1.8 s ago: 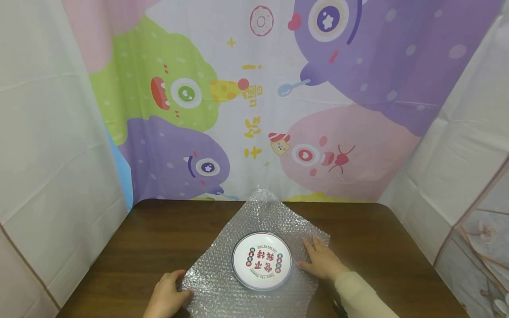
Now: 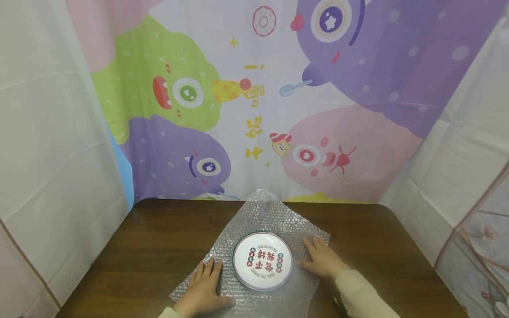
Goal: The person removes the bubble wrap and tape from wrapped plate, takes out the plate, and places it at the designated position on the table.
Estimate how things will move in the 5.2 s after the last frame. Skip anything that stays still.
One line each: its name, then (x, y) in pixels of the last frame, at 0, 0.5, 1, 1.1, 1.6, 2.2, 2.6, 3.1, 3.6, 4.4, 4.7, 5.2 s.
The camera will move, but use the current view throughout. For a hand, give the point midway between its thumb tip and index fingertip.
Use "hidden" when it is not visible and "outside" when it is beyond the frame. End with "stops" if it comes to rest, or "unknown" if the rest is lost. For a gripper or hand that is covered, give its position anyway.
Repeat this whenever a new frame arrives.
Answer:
white plate with red lettering: (263, 261) (263, 261) (263, 261) (263, 261) (263, 261) (263, 261) (263, 260) (269, 254) (291, 239) (343, 235) (357, 239) hidden
left hand: (227, 274) (225, 270) (218, 255) (219, 259) (224, 269) stops

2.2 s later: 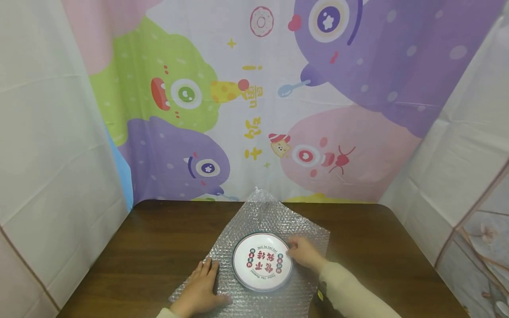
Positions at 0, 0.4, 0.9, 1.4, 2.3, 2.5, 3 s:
white plate with red lettering: (262, 261) (263, 261) (269, 255) (290, 240) (343, 236) (357, 239) hidden
right hand: (283, 243) (284, 243) (290, 237) (311, 228) (361, 227) (373, 232) unknown

